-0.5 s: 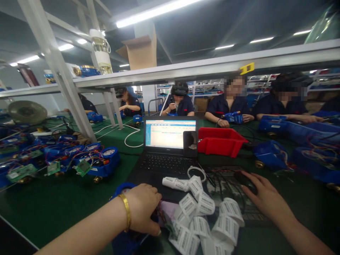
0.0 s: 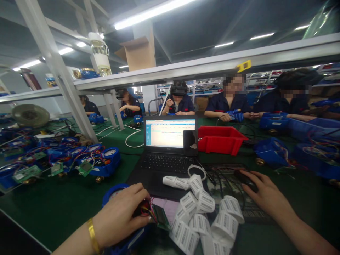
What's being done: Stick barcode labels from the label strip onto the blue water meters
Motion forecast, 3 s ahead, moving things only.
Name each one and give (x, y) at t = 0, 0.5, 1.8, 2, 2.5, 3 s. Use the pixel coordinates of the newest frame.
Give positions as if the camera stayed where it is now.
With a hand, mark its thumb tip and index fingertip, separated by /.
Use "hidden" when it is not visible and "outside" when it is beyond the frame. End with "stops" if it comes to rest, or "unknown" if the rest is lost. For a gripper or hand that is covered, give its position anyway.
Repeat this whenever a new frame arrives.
blue water meter: (126, 221) (116, 225) (120, 222) stops
green circuit board with wires: (161, 217) (136, 216) (133, 205) stops
left hand: (148, 217)/(150, 207) (127, 209)/(134, 205) (119, 207)/(128, 202) (119, 208)/(128, 203) (120, 207)/(128, 204) (120, 207)/(124, 214)

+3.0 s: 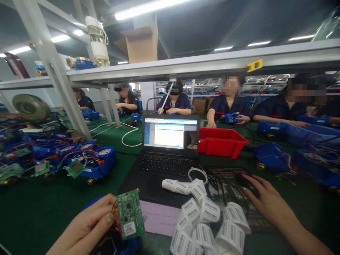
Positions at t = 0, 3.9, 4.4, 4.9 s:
blue water meter: (113, 237) hidden hidden (105, 241)
green circuit board with wires: (130, 214) hidden hidden (144, 238)

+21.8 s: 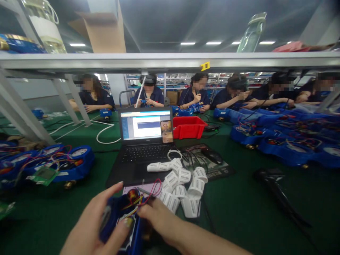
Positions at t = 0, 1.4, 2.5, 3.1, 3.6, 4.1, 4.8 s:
blue water meter: (122, 223) (130, 217) (144, 215) (135, 214) (139, 212) stops
green circuit board with wires: hidden (151, 187) (142, 190) (158, 209) (159, 213) stops
left hand: (120, 212)/(117, 185) (150, 199)/(139, 174) (141, 192)/(136, 175) (150, 217)/(148, 185) (155, 177)/(157, 166) (162, 170)/(162, 158) (162, 166)/(162, 163)
right hand: (135, 211)/(127, 207) (143, 227)/(142, 186) (169, 197)/(161, 180) (200, 166)/(195, 165) (197, 170)/(190, 169) (195, 171)/(190, 171) (184, 160)/(181, 155)

